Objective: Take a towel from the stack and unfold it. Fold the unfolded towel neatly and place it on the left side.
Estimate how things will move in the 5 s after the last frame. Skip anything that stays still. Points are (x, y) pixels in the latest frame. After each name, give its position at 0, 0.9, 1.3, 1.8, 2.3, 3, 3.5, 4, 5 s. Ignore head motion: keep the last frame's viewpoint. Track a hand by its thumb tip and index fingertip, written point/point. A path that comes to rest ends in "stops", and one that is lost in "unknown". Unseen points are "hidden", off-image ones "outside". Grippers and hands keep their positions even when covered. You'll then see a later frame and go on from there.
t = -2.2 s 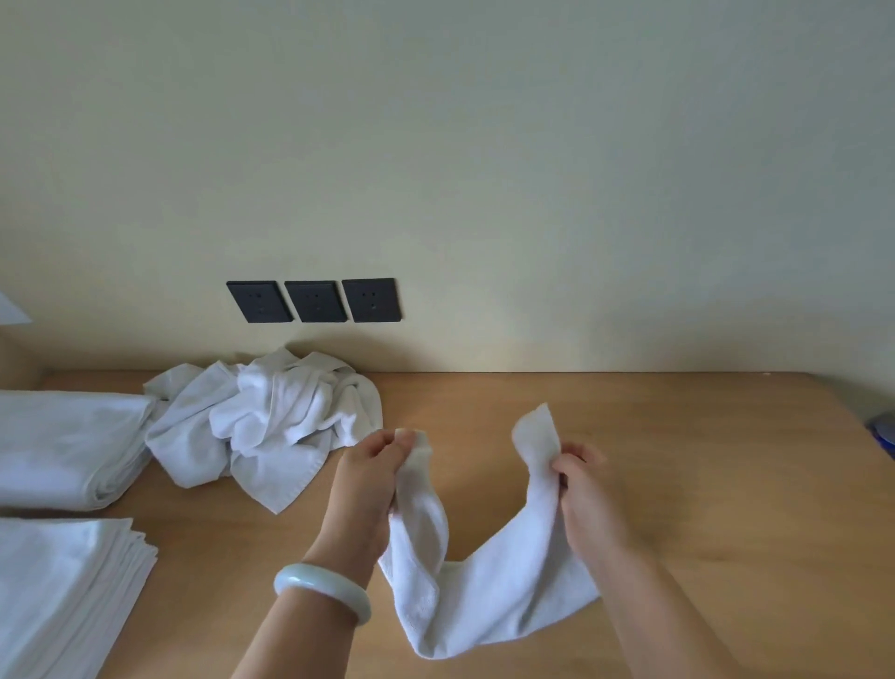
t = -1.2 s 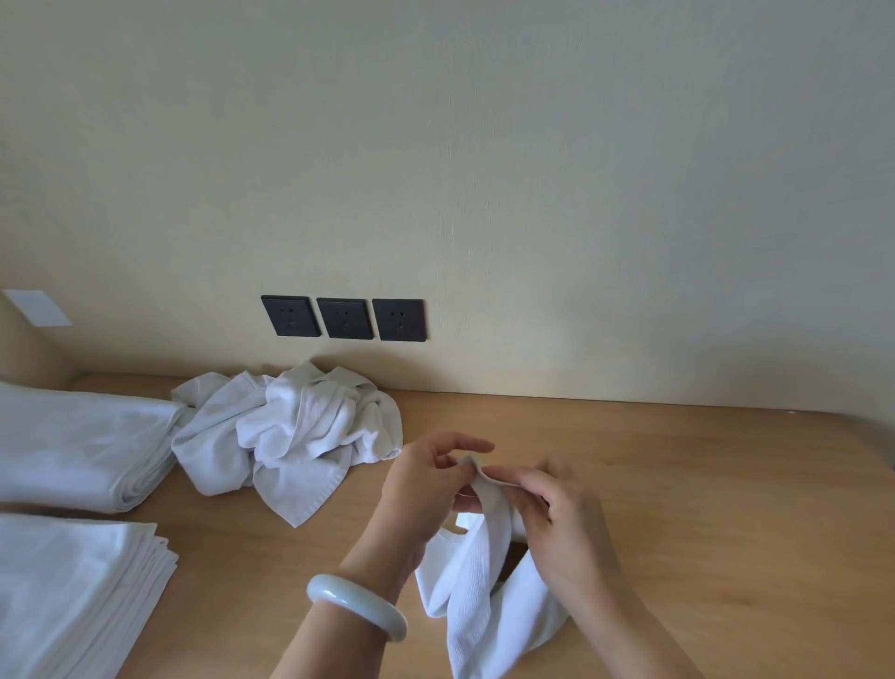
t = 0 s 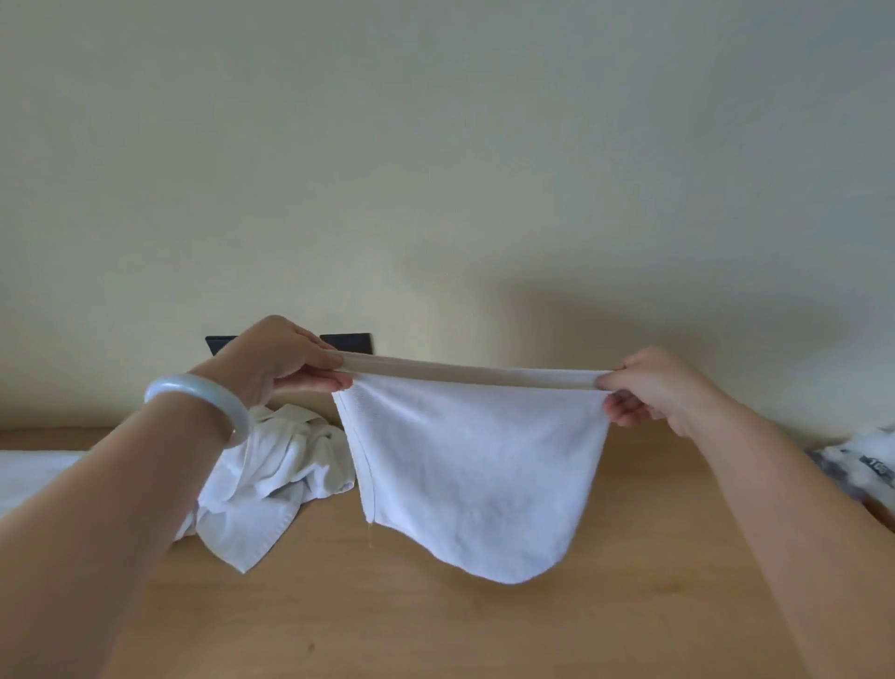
white hand towel: (475, 462) (470, 450) (476, 439) (464, 558) (462, 568) (461, 565) (462, 566) (459, 569) (436, 579)
left hand: (337, 368)/(336, 364) (364, 355)/(368, 352) (349, 463)/(346, 458) (347, 661)/(346, 670) outside/(324, 669) (347, 643)/(345, 647) (345, 659)/(341, 669) (339, 648)/(333, 664) outside
right hand: (602, 390)/(608, 386) (605, 376)/(602, 366) (602, 484)/(599, 474) (591, 672)/(596, 672) outside outside/(583, 674) outside outside (376, 474)/(380, 466)

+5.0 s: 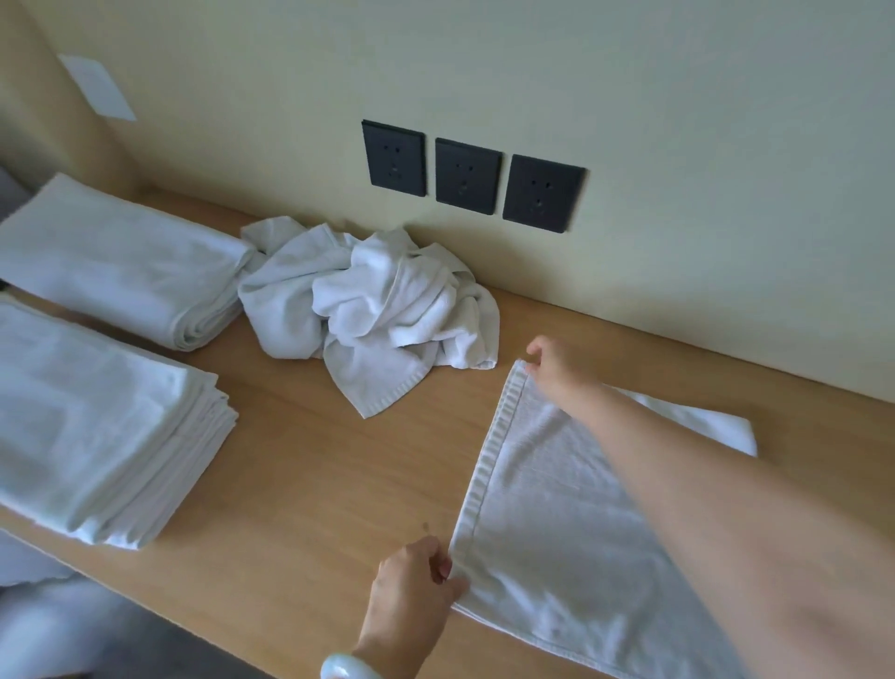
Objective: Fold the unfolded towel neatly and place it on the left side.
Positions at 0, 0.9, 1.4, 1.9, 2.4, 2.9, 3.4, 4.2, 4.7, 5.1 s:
white hand towel: (594, 525) (595, 507) (604, 512) (605, 506) (612, 503) (612, 503) (612, 503) (612, 503) (616, 506) (608, 500)
left hand: (463, 585)/(449, 584) (460, 511)/(446, 507) (523, 385)/(505, 381) (514, 354)/(504, 354) (585, 416)/(572, 374) (615, 447)/(602, 401) (583, 497)/(583, 447) (464, 536)/(454, 483) (468, 555)/(452, 532) (466, 557)/(455, 540)
right hand: (527, 363)/(531, 353) (587, 353)/(577, 348) (730, 439)/(737, 426) (742, 420)/(752, 424) (676, 433)/(696, 406) (686, 453)/(707, 424) (667, 515)/(694, 486) (688, 584)/(725, 568) (550, 586)/(592, 545) outside/(716, 642)

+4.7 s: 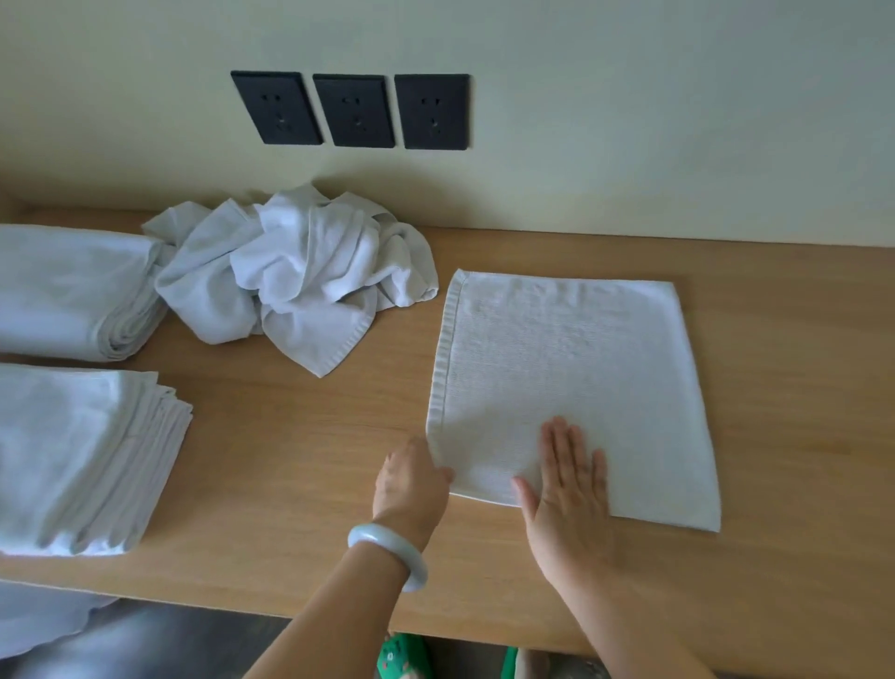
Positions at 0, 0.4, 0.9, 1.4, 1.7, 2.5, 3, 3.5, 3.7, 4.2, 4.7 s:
white hand towel: (569, 392) (561, 389) (560, 379) (558, 385) (562, 384) (572, 457) (570, 440) (574, 431) stops
left hand: (444, 468)/(426, 453) (442, 470)/(430, 459) (454, 480)/(454, 448) (452, 479)/(455, 468) (449, 471)/(459, 467) (443, 556)/(437, 547) (462, 381)/(467, 386) (468, 345)/(466, 366) (464, 335)/(466, 353) (472, 331)/(459, 349) (520, 399)/(515, 354)
right hand: (522, 472)/(553, 429) (676, 514)/(670, 476) (722, 506)/(680, 461) (718, 511)/(693, 487) (718, 514)/(714, 492) (732, 590)/(720, 589) (713, 416)/(712, 436) (707, 386)/(700, 402) (713, 382)/(704, 392) (715, 390)/(719, 411) (610, 412)/(637, 391)

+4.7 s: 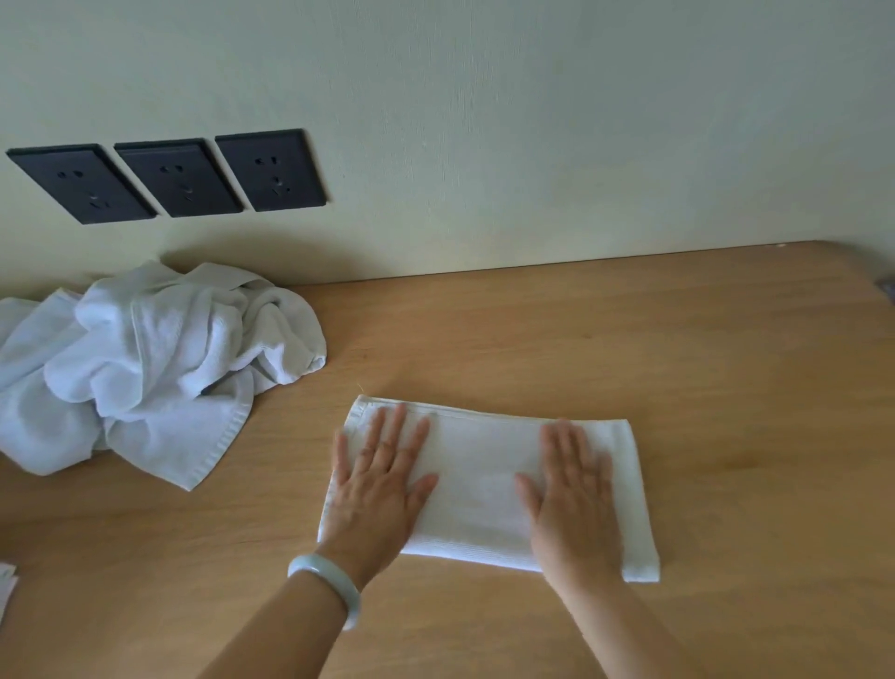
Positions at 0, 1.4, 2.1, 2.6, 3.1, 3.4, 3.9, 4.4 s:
white hand towel: (489, 487) (441, 497) (448, 506) (448, 506) (448, 506) (463, 507) (453, 513) (448, 515)
left hand: (426, 473)/(416, 420) (569, 493)/(581, 440) (565, 491)/(570, 435) (369, 508)/(363, 455) (294, 515)/(286, 463) (289, 585)/(276, 567) (280, 609)/(291, 580) (299, 591)/(293, 580)
right hand: (523, 470)/(552, 435) (599, 562)/(616, 572) (651, 517)/(649, 528) (545, 452)/(571, 422) (442, 475)/(472, 437) (304, 506)/(293, 462) (292, 509)/(297, 450) (290, 509)/(295, 453)

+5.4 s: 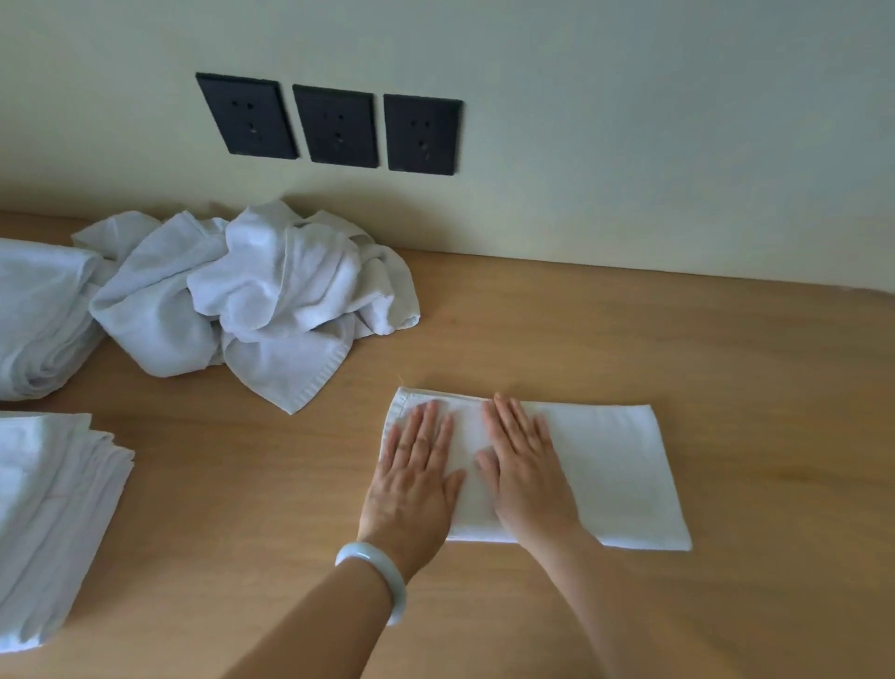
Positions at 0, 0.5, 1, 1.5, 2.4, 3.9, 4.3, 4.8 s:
white hand towel: (531, 469) (531, 469) (531, 469) (530, 458) (539, 460) (185, 474) outside outside
left hand: (452, 467)/(439, 423) (454, 468)/(440, 419) (487, 431)/(479, 399) (497, 390)/(494, 390) (423, 469)/(382, 476) outside outside outside
right hand: (487, 448)/(491, 408) (659, 448)/(664, 406) (602, 432)/(619, 407) (575, 407)/(576, 406) (672, 436)/(663, 441) (327, 347)/(344, 394) outside outside

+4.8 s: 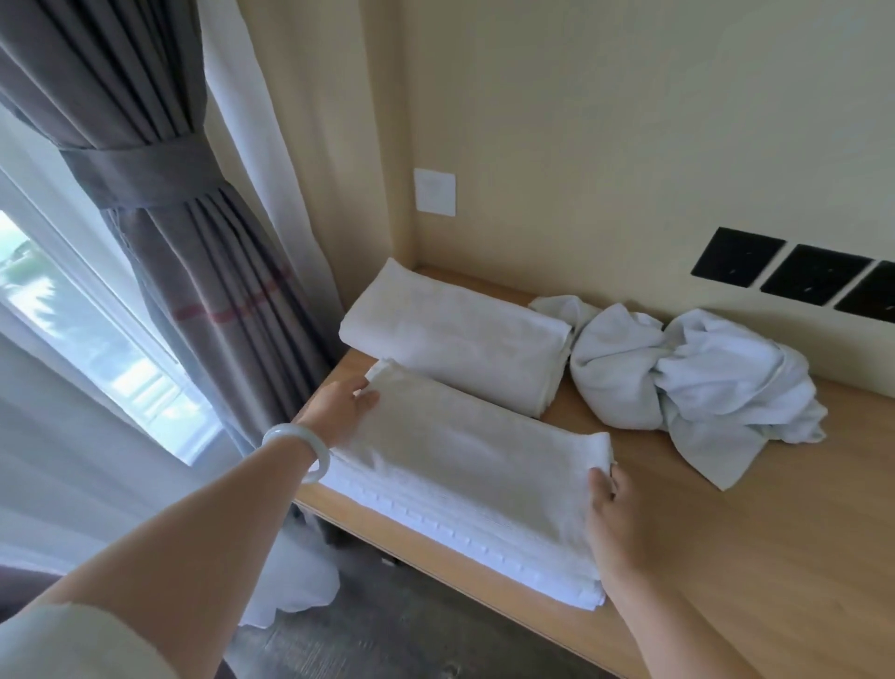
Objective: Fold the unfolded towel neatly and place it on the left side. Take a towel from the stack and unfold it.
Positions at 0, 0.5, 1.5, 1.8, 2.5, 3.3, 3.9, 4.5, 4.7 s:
white hand towel: (724, 371) (724, 371) (724, 371) (724, 371) (724, 371) (755, 365) outside outside outside
left hand: (374, 390)/(366, 387) (368, 391)/(365, 382) (428, 434)/(422, 386) (467, 494)/(474, 431) (537, 457)/(513, 404) (790, 340)/(787, 348) outside outside outside
right hand: (598, 469)/(584, 482) (592, 474)/(587, 482) (517, 489)/(555, 443) (468, 499)/(505, 448) (578, 488)/(569, 439) (808, 371)/(799, 360) outside outside outside

